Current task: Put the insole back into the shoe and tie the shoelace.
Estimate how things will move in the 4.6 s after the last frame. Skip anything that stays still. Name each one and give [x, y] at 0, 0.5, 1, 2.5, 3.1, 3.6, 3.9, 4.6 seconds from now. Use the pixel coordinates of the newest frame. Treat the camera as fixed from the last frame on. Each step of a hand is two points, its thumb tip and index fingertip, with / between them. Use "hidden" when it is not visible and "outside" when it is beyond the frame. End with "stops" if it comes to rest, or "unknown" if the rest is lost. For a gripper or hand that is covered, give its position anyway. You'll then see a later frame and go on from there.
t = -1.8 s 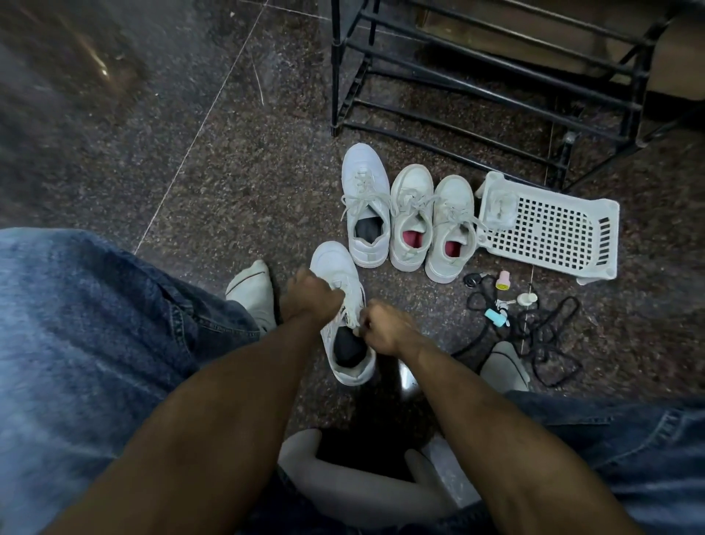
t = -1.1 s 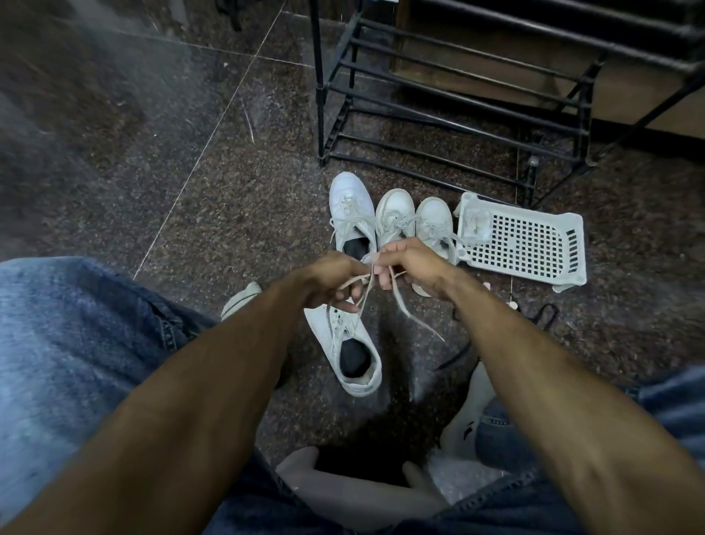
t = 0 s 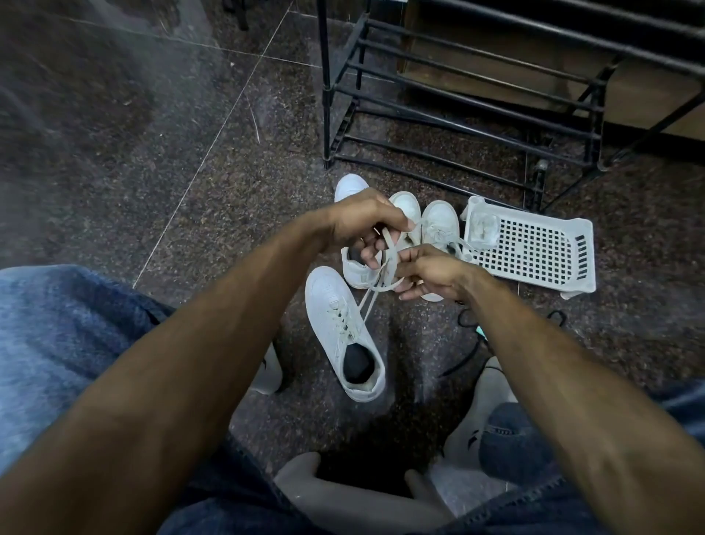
white shoelace: [383, 270] [382, 252] [384, 263] [346, 332] [351, 331] [355, 331] [371, 318] [362, 326]
left hand: [411, 229]/[393, 242] [396, 181]/[396, 194] [369, 255]/[374, 263] [328, 334]/[325, 326] [323, 313]/[327, 319] [328, 310]/[326, 304] [362, 325]/[370, 306] [356, 309]/[362, 321]
right hand: [388, 271]/[386, 274] [385, 263]/[372, 263] [390, 239]/[383, 258] [359, 328]/[358, 324] [381, 317]/[388, 325] [383, 285]/[382, 290] [386, 285]/[383, 290] [376, 324]/[370, 321]

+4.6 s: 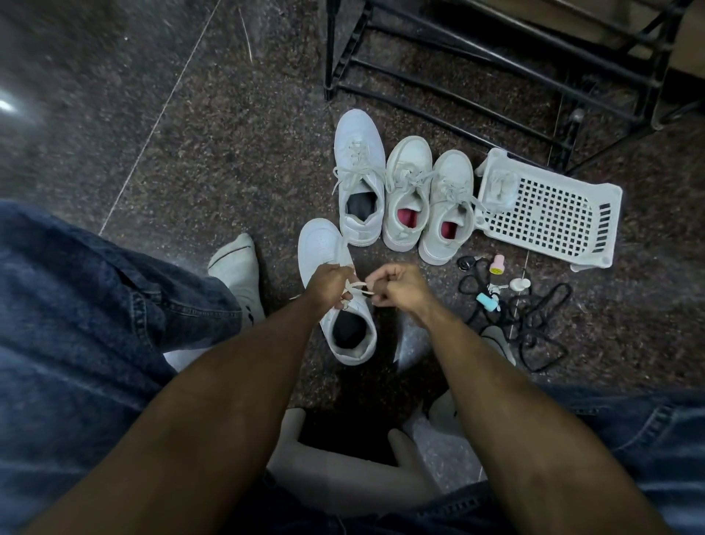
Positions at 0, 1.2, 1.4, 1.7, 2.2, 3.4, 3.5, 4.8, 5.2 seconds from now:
white shoelace: [357, 289] [348, 303] [350, 304] [350, 303] [349, 297] [355, 298] [356, 297] [343, 304] [356, 296]
left hand: [351, 270]/[357, 284] [348, 304]/[342, 303] [352, 308]/[338, 308] [339, 300]/[338, 297] [339, 295]/[343, 293] [362, 292]/[332, 283] [359, 297]/[337, 300] [316, 307]/[309, 309] [355, 316]/[344, 312]
right hand: [372, 289]/[366, 285] [351, 297]/[342, 299] [353, 297]/[343, 297] [350, 295]/[347, 298] [343, 304]/[342, 300] [361, 300]/[347, 299] [363, 304]/[348, 301] [384, 303]/[380, 289] [390, 293]/[382, 296]

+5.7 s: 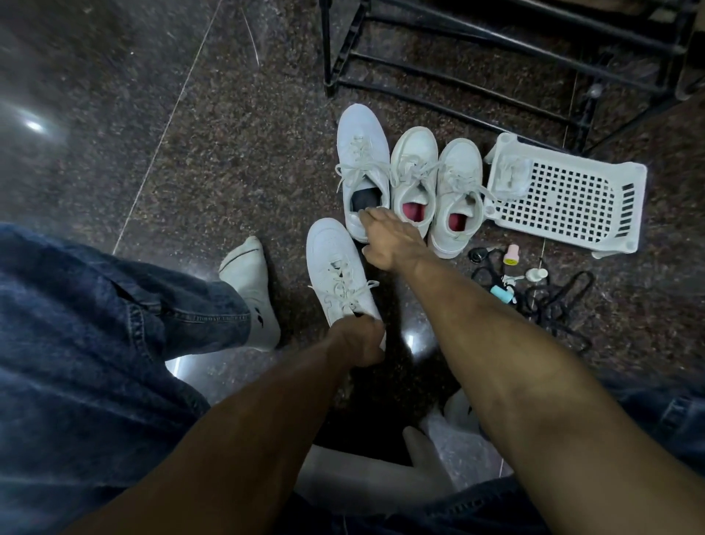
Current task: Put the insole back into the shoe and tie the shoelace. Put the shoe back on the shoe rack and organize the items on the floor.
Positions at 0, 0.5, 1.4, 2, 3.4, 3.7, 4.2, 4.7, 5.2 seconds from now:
large white sneaker with dark insole: [343, 281] [325, 293] [326, 138] outside outside outside outside stops
large white sneaker with dark insole: [363, 171] [359, 204] [430, 120] outside outside outside outside stops
small white sneaker with pink insole: [414, 182] [414, 182] [414, 182] [414, 182] [414, 182] [414, 182] [410, 182] [405, 196] [447, 186]
small white sneaker with pink insole: [457, 197] [457, 197] [457, 197] [457, 197] [457, 197] [457, 197] [456, 196] [448, 211] [520, 198]
white shoelace: [345, 293] [324, 296] [325, 55] outside outside hidden hidden hidden hidden
left hand: [378, 347]/[368, 330] [331, 363]/[328, 355] [315, 136]/[316, 122] outside outside outside [416, 237]/[424, 211] [399, 235]/[408, 215] [469, 149]/[494, 149]
right hand: [371, 245]/[363, 211] [381, 269]/[374, 254] [450, 99]/[450, 80] unknown

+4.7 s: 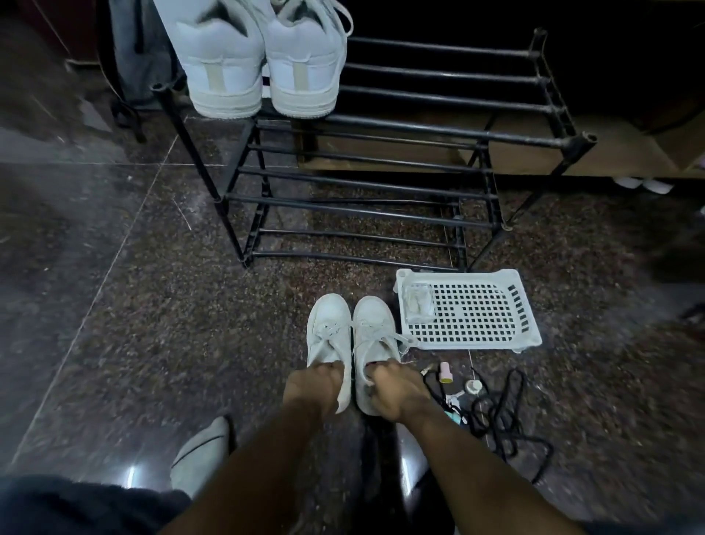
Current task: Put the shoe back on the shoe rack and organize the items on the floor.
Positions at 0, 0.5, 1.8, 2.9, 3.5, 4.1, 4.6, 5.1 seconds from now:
small white sneaker with pink insole: [329, 344] [344, 382] [441, 37] [469, 66] stops
small white sneaker with pink insole: [376, 344] [435, 376] [509, 40] [556, 71] stops
black shoelace: [509, 422] [509, 422] [509, 422] [509, 422] [512, 418] [491, 415] [534, 389] [633, 379]
left hand: [328, 391]/[333, 367] [345, 334]/[369, 323] [425, 65]/[439, 48] [472, 416]/[472, 373] [438, 436]/[449, 423] [428, 447]/[436, 453] [499, 375]/[503, 402] [538, 285]/[534, 311]
right hand: [369, 383]/[374, 378] [420, 336]/[414, 333] [487, 68]/[504, 74] [511, 416]/[507, 401] [498, 461]/[503, 455] [495, 454]/[499, 453] [557, 383]/[560, 386] outside

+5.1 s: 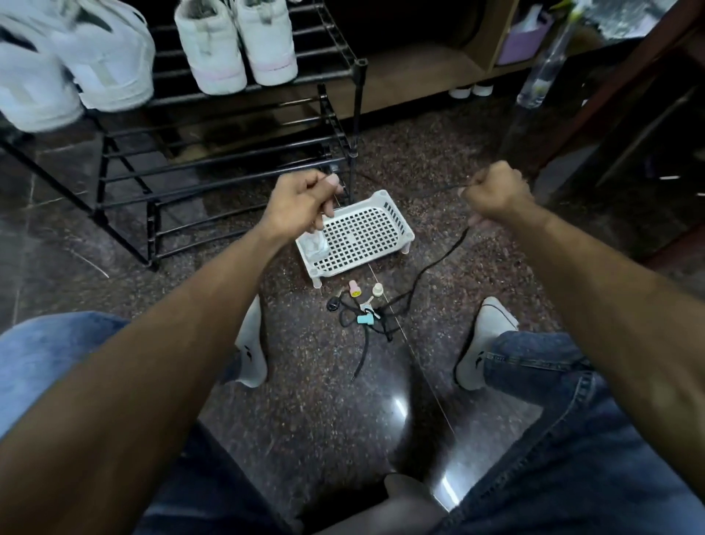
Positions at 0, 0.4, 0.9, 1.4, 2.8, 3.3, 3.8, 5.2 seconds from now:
black shoelace: [446, 226] [446, 167] [363, 137] [397, 134] [358, 193] [371, 223] [386, 226] [382, 227]
left hand: [333, 176]/[338, 195] [335, 213]/[340, 224] [365, 237]/[363, 216] [355, 235]/[361, 243] [300, 200]/[297, 185] [348, 264]/[364, 254] [312, 262]/[308, 261] [327, 322]/[328, 321]
right hand: [464, 190]/[465, 202] [449, 74]/[451, 77] outside outside [384, 199]/[384, 197] [395, 183]/[381, 180] [390, 197]/[387, 198] [383, 326]/[391, 307]

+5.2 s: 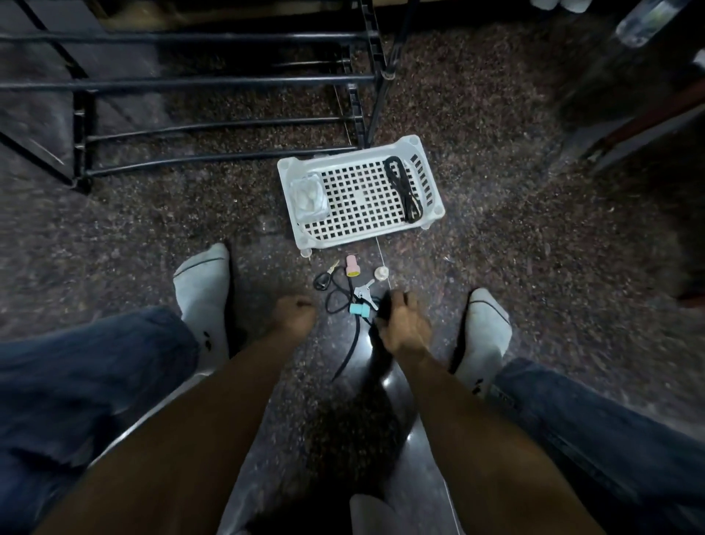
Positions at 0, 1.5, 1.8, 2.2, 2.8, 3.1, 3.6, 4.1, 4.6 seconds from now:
black shoelace: [358, 314] [359, 272] [350, 292] [396, 240] [435, 153] [460, 139] [384, 206] [452, 264] [372, 203]
left hand: [311, 310]/[313, 306] [357, 278]/[357, 284] [364, 256]/[352, 284] [254, 295]/[240, 297] [401, 158]/[409, 177] [377, 105]/[386, 100] [474, 87]/outside unknown
right hand: [380, 322]/[394, 299] [448, 265]/[458, 273] [454, 242]/[458, 256] [533, 127]/[545, 149] [452, 161]/[470, 192] [495, 192]/[499, 217] [399, 218]/[406, 175] [402, 167]/[478, 99] [350, 243]/[347, 180]

